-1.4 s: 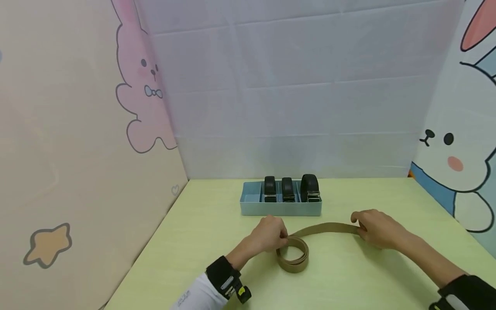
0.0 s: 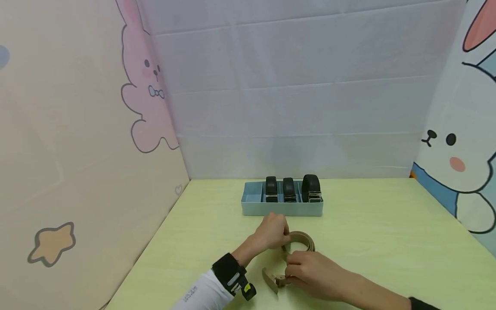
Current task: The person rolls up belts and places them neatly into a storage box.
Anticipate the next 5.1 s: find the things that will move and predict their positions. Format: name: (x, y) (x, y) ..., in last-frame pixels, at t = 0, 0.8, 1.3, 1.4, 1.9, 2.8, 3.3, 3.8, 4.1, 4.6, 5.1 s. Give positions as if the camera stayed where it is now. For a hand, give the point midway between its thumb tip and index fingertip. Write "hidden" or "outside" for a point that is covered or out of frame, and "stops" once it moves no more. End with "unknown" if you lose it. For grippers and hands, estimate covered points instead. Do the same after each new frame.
tan canvas belt: (299, 245) (300, 245) (295, 252) (295, 252) (297, 249) (306, 255) (305, 253) (290, 217) (285, 211) (275, 208) (255, 180)
left hand: (282, 238) (284, 241) (285, 247) (285, 248) (296, 258) (303, 270) (303, 269) (290, 224) (282, 210) (272, 204) (252, 179)
right hand: (288, 282) (295, 277) (295, 266) (295, 266) (302, 267) (315, 264) (311, 257) (297, 223) (287, 219) (276, 215) (258, 183)

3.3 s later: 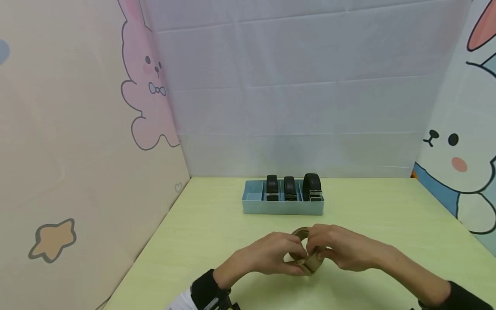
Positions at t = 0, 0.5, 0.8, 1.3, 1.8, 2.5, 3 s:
tan canvas belt: (306, 251) (291, 216) (286, 210) (276, 206) (256, 179) (251, 183) hidden
left hand: (304, 268) (290, 223) (283, 208) (273, 203) (253, 178) (248, 182) unknown
right hand: (312, 256) (298, 222) (288, 218) (277, 214) (259, 182) (253, 182) unknown

